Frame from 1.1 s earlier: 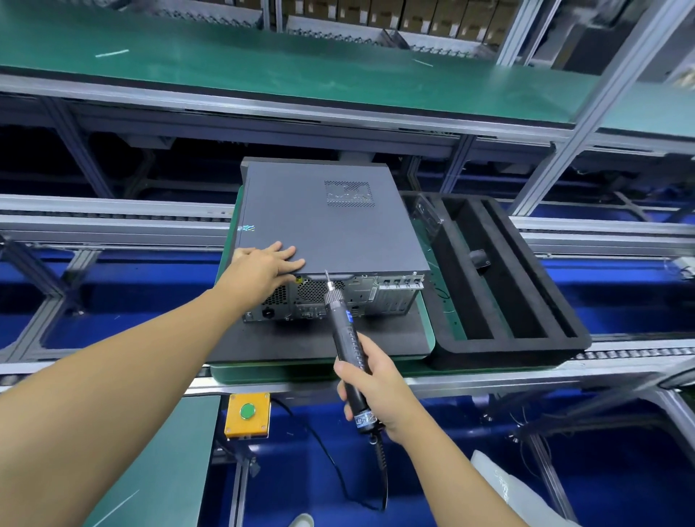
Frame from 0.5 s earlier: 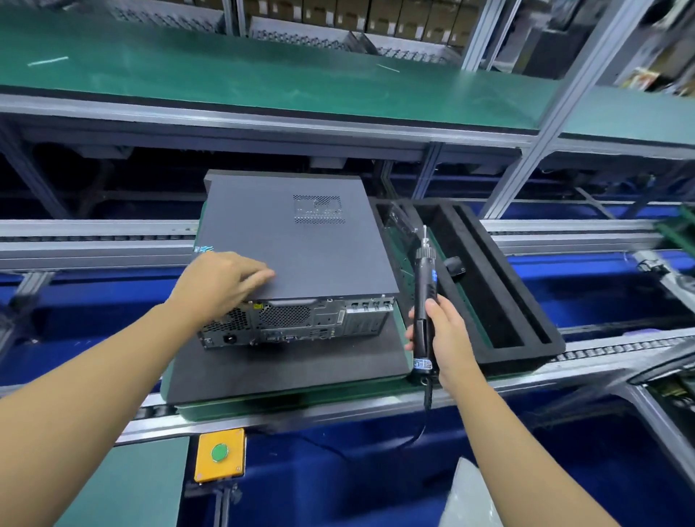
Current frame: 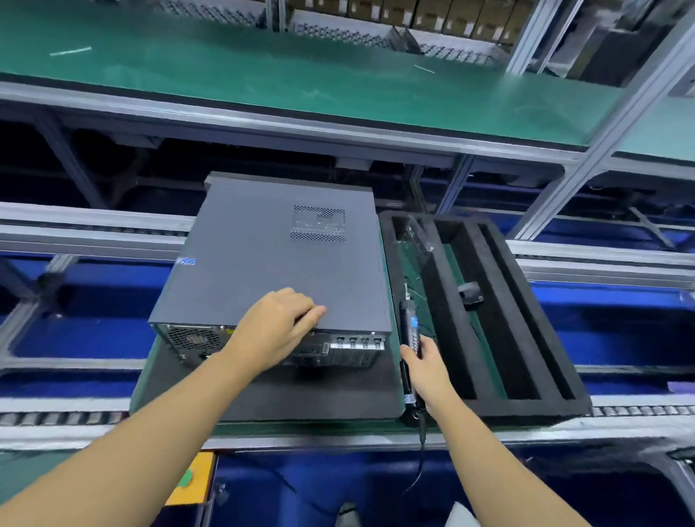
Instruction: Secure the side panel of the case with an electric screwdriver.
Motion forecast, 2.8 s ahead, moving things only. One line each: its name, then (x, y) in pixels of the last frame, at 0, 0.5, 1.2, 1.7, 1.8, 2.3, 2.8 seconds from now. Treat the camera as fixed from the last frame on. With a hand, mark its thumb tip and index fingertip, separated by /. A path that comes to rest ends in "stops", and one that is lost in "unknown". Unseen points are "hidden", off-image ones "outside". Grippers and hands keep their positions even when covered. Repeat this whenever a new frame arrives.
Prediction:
black corded electric screwdriver: (410, 348) (419, 317) (56, 481) (61, 524) (59, 525) outside outside
left hand: (319, 307)/(305, 325) (328, 293)/(325, 317) (9, 480)/(45, 475) outside/(43, 516) outside/(49, 519) (78, 501)/(93, 491) (62, 517)/(81, 508)
right hand: (403, 344)/(410, 336) (407, 319)/(407, 305) (38, 494)/(41, 472) outside/(73, 510) outside/(75, 509) (164, 489)/(163, 468) (212, 495)/(192, 471)

